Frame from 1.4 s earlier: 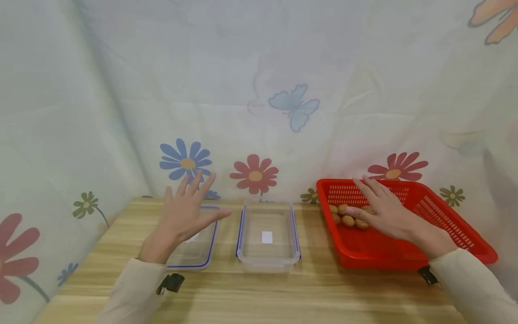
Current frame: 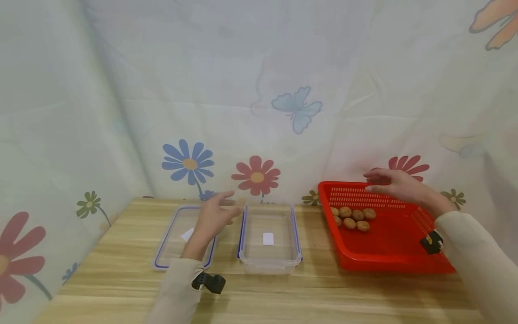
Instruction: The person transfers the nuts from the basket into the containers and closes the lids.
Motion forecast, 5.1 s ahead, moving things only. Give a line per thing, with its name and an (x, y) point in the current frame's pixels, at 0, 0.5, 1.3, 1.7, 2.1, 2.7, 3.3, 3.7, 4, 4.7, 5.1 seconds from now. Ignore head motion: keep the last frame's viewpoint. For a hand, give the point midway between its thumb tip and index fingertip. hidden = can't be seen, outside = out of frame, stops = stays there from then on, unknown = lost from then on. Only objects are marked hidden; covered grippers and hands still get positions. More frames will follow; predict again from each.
brown walnut: (369, 213) (369, 213) (369, 213) (369, 213) (369, 218) (371, 206) (359, 183) (350, 179) (346, 181) (314, 191) (296, 198)
left hand: (234, 199) (238, 208) (242, 214) stops
right hand: (356, 184) (357, 193) (362, 207) (360, 211) (360, 216) (361, 203) (350, 182) (344, 178) (339, 178) (309, 189) (292, 196)

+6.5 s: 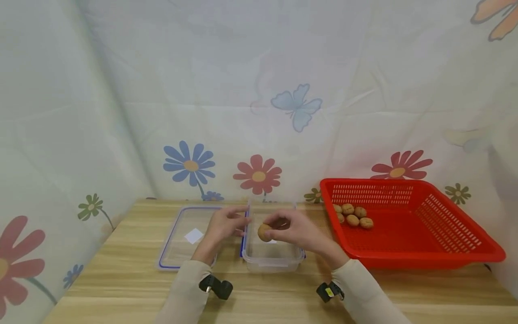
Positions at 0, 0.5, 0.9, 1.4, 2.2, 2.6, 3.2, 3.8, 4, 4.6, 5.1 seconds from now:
brown walnut: (265, 232) (261, 243) (260, 247) (259, 250) (257, 255) stops
right hand: (259, 228) (254, 239) (253, 244) (253, 247) (255, 253) (255, 254) (261, 235) (289, 209) (298, 200) (327, 179) (342, 185)

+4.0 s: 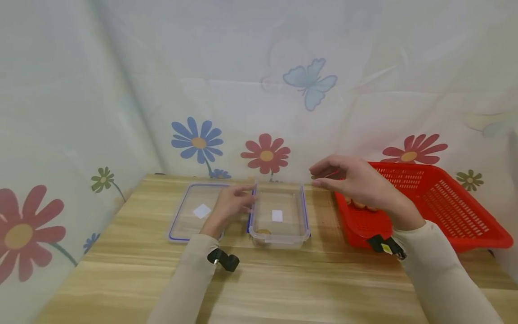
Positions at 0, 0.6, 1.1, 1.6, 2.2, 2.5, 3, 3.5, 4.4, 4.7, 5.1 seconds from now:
brown walnut: (372, 207) (372, 207) (372, 207) (372, 207) (372, 207) (372, 207) (375, 206) (373, 201) (358, 176) (346, 180) (331, 187)
right hand: (307, 180) (337, 160) (351, 167) (356, 181) (356, 194) (358, 196) (363, 202) (361, 198) (348, 175) (338, 177) (324, 186)

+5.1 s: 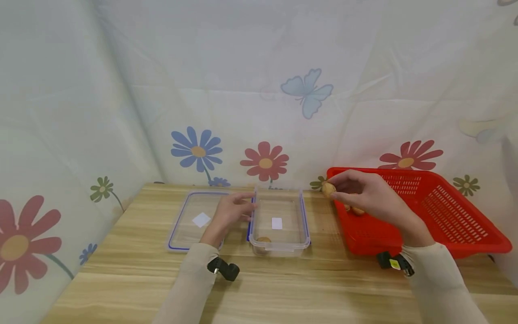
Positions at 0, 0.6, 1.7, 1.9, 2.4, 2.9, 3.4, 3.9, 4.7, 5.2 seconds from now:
brown walnut: (329, 190) (309, 204) (289, 226) (283, 233) (279, 235) (281, 240) stops
right hand: (322, 191) (304, 203) (282, 225) (277, 231) (273, 234) (273, 235) (277, 227) (303, 199) (344, 167) (352, 173)

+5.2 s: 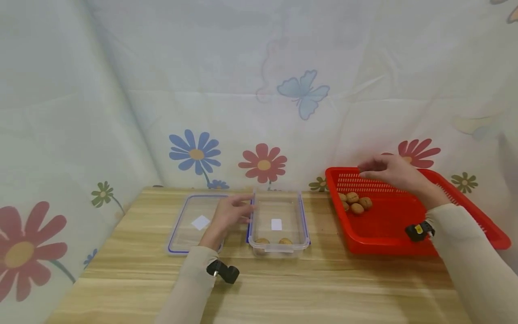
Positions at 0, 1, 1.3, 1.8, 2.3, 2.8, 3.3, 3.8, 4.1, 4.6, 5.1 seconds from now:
brown walnut: (366, 202) (366, 202) (366, 202) (365, 202) (365, 203) (365, 204) (363, 189) (357, 174) (350, 172) (335, 183) (315, 194)
right hand: (351, 173) (356, 191) (354, 194) (356, 197) (356, 201) (352, 202) (353, 188) (347, 176) (341, 173) (327, 183) (309, 195)

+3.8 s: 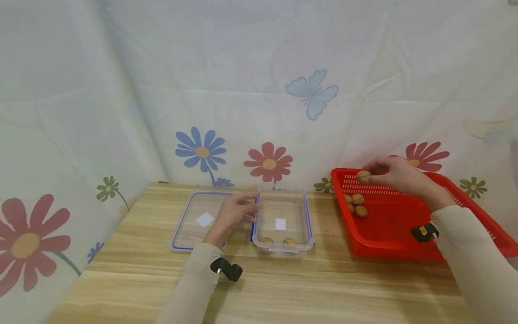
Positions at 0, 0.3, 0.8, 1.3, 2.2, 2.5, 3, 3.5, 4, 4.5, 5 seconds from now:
brown walnut: (363, 176) (357, 173) (341, 184) (321, 195) (292, 221) (287, 230) (282, 236) (279, 239) stops
right hand: (353, 177) (348, 174) (334, 184) (315, 196) (286, 221) (281, 229) (276, 234) (277, 235) (278, 232) (293, 210) (325, 181)

